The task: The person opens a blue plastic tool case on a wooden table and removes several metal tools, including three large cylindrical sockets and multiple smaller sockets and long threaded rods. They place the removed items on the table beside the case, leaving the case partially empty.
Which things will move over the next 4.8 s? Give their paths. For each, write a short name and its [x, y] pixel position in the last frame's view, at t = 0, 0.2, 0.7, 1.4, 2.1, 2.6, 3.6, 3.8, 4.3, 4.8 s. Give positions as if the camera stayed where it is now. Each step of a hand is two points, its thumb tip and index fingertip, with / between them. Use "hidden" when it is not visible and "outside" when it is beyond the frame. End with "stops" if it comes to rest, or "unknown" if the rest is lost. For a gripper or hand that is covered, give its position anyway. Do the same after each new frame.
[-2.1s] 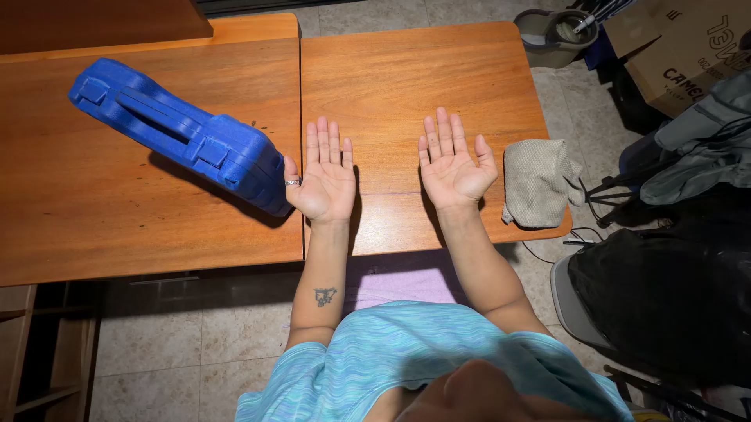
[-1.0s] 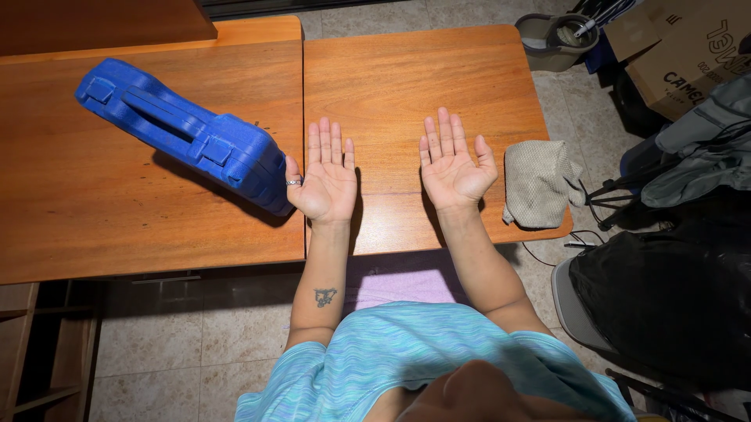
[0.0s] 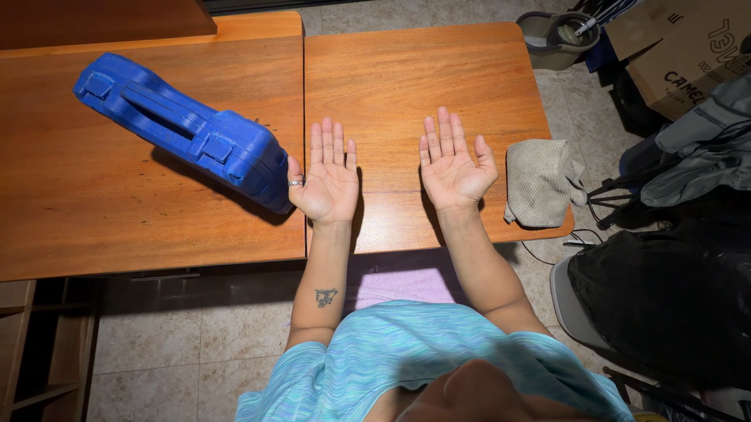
blue plastic tool case: [191, 138] [191, 138] [191, 138] [191, 138] [224, 137] [349, 124] [368, 129] [365, 129] [366, 129] [370, 126]
left hand: [290, 157]/[317, 121] [293, 156]/[321, 121] [295, 193]/[308, 146] [98, 124]/[96, 110] [137, 126]/[159, 135] [252, 136]/[263, 125] [294, 121]/[287, 90] [295, 120]/[287, 93] [296, 117]/[289, 95] [300, 119]/[292, 98]
right hand: [479, 136]/[451, 111] [477, 136]/[449, 110] [431, 124]/[414, 98] [233, 190]/[263, 105] [276, 168]/[287, 108] [429, 143]/[421, 85] [454, 106]/[447, 78] [448, 106]/[443, 76] [447, 103]/[442, 81] [448, 94]/[443, 73]

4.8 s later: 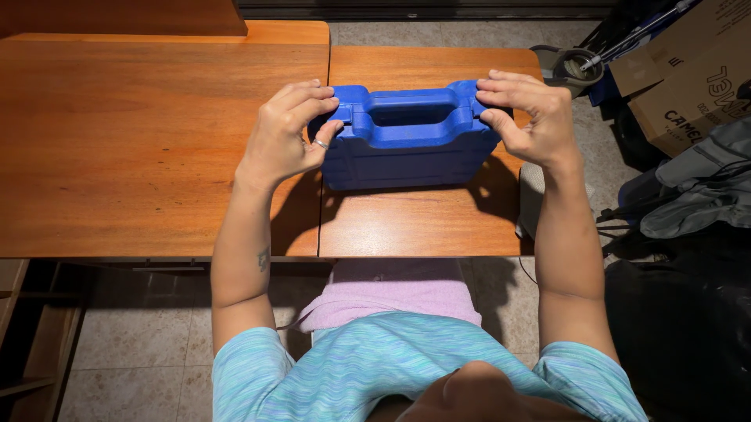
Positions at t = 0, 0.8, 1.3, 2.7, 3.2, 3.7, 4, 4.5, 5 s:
blue plastic tool case: [410, 137] [409, 137] [408, 137] [406, 139] [408, 139] [403, 142] [403, 142] [409, 161] [416, 201]
left hand: [339, 124]/[335, 104] [343, 122]/[339, 95] [334, 95]/[324, 99] [330, 98]/[338, 95] [329, 93]/[339, 96] [327, 90]/[339, 98] [332, 98]/[337, 96] [358, 173]/[335, 148] [379, 277]/[360, 249]
right hand: [482, 114]/[480, 94] [479, 110]/[473, 96] [480, 108]/[474, 97] [496, 89]/[489, 86] [493, 86]/[491, 88] [431, 130]/[444, 88] [429, 113]/[437, 93] [435, 158]/[446, 141] [456, 246]/[450, 237]

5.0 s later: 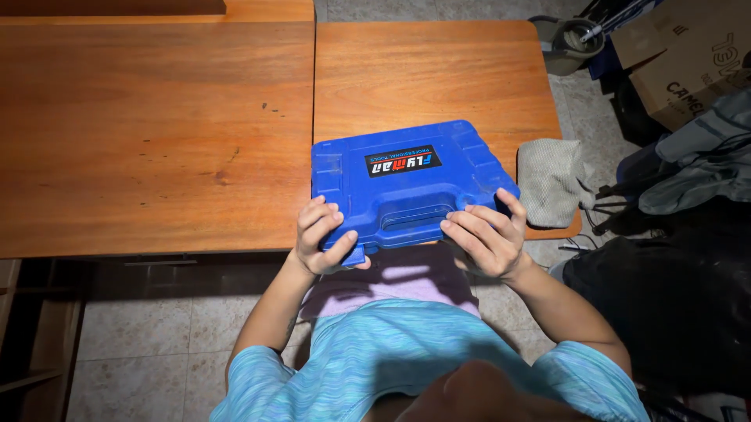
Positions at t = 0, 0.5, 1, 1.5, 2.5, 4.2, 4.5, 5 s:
blue plastic tool case: [410, 185] [411, 172] [408, 154] [408, 152] [418, 146] [374, 116] [371, 119] [366, 133]
left hand: [374, 263]/[354, 235] [377, 247]/[371, 227] [374, 224]/[374, 201] [402, 221]/[391, 208] [410, 137]/[393, 114] outside [288, 10]/[284, 10] [251, 86]/[250, 81]
right hand: [452, 231]/[446, 222] [446, 234]/[439, 226] [424, 217]/[428, 207] [417, 220]/[411, 208] [448, 130]/[444, 120] [417, 224]/[402, 213] [456, 210]/[440, 201] [479, 186]/[470, 179]

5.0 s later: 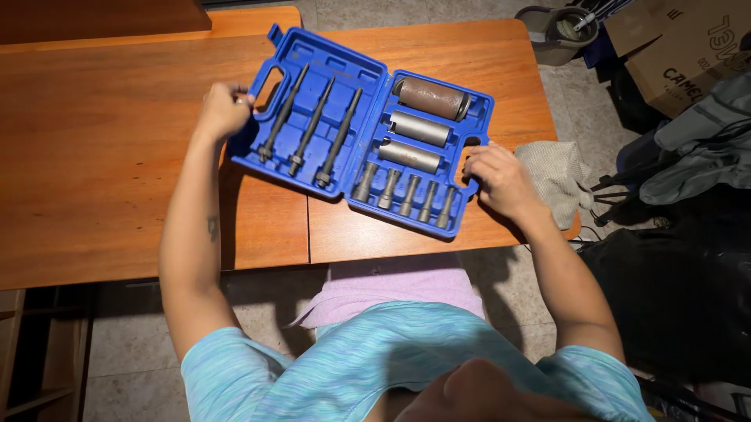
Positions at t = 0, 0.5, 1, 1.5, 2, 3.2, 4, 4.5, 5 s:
blue plastic tool case: [366, 135] [357, 156] [360, 160] [357, 166] [357, 179] stops
large rusty brown cylindrical socket: [431, 98] [431, 98] [431, 98] [431, 98] [431, 98] [372, 114] [349, 120] [337, 122] [338, 124]
left hand: [250, 98]/[249, 93] [242, 171]/[241, 163] [247, 184]/[243, 176] [243, 190]/[240, 182] [243, 204]/[242, 196] [205, 174]/[197, 169] stops
right hand: [482, 179]/[472, 172] [485, 169]/[467, 152] [481, 151]/[478, 134] [480, 158]/[482, 139] [482, 173]/[484, 151] [401, 126]/[395, 86] [391, 129]/[368, 112] [393, 127]/[377, 101] [392, 132]/[363, 93]

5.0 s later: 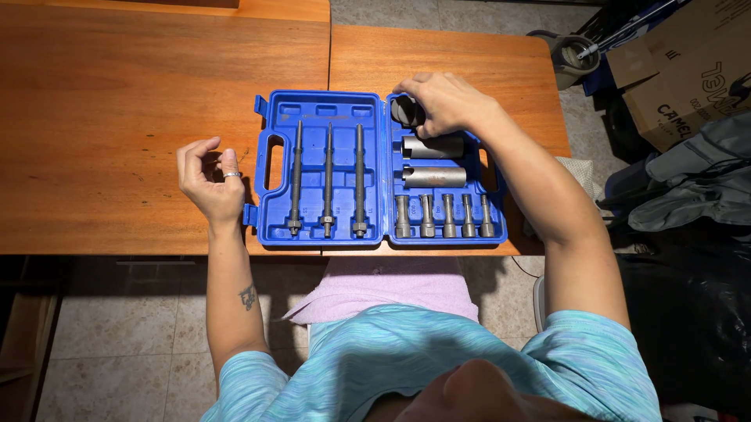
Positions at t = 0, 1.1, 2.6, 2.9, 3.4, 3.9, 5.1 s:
large rusty brown cylindrical socket: [418, 113] [423, 114] [425, 113] [428, 114] [434, 115] [440, 107] [444, 72]
left hand: [227, 149]/[220, 143] [228, 150]/[219, 143] [400, 112]/[396, 108] [398, 116]/[397, 109] [403, 113]/[399, 115] [420, 94]/[410, 103] [458, 82]/[444, 24]
right hand: [422, 132]/[399, 88] [426, 132]/[412, 111] [427, 128]/[412, 96] [464, 89]/[456, 72] [466, 103]/[466, 99] [469, 103]/[465, 97] [455, 101]/[445, 89]

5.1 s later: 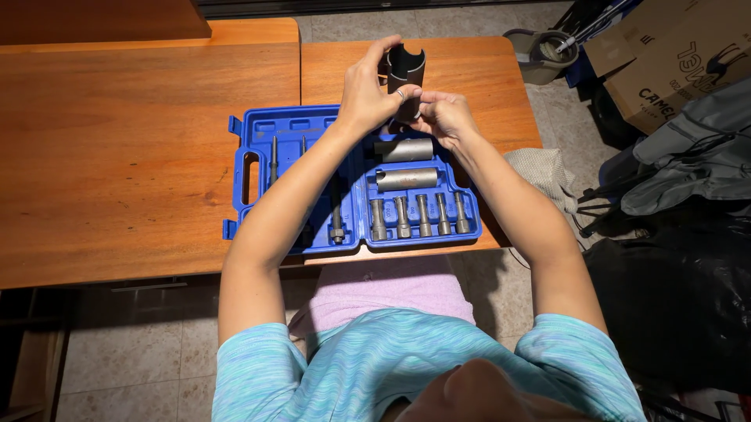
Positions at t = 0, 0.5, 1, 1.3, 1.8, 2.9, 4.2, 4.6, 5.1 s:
large rusty brown cylindrical socket: [405, 82] [405, 56] [409, 49] [410, 57] [411, 61] [405, 71] stops
silver cylindrical socket: [404, 150] [404, 150] [404, 150] [404, 150] [404, 150] [404, 150] [395, 154] [410, 139] [443, 101]
left hand: [418, 91]/[398, 39] [410, 89]/[403, 67] [413, 77]/[406, 59] [413, 88]/[405, 68] [412, 93]/[401, 75] [320, 162]/[318, 136] [361, 212]/[349, 189] stops
right hand: [423, 108]/[413, 98] [426, 77]/[417, 71] [423, 72]/[418, 69] [422, 77]/[424, 79] [423, 81]/[423, 82] [417, 142]/[406, 127] [396, 166]/[385, 141] [408, 158]/[398, 115] [440, 105]/[454, 64]

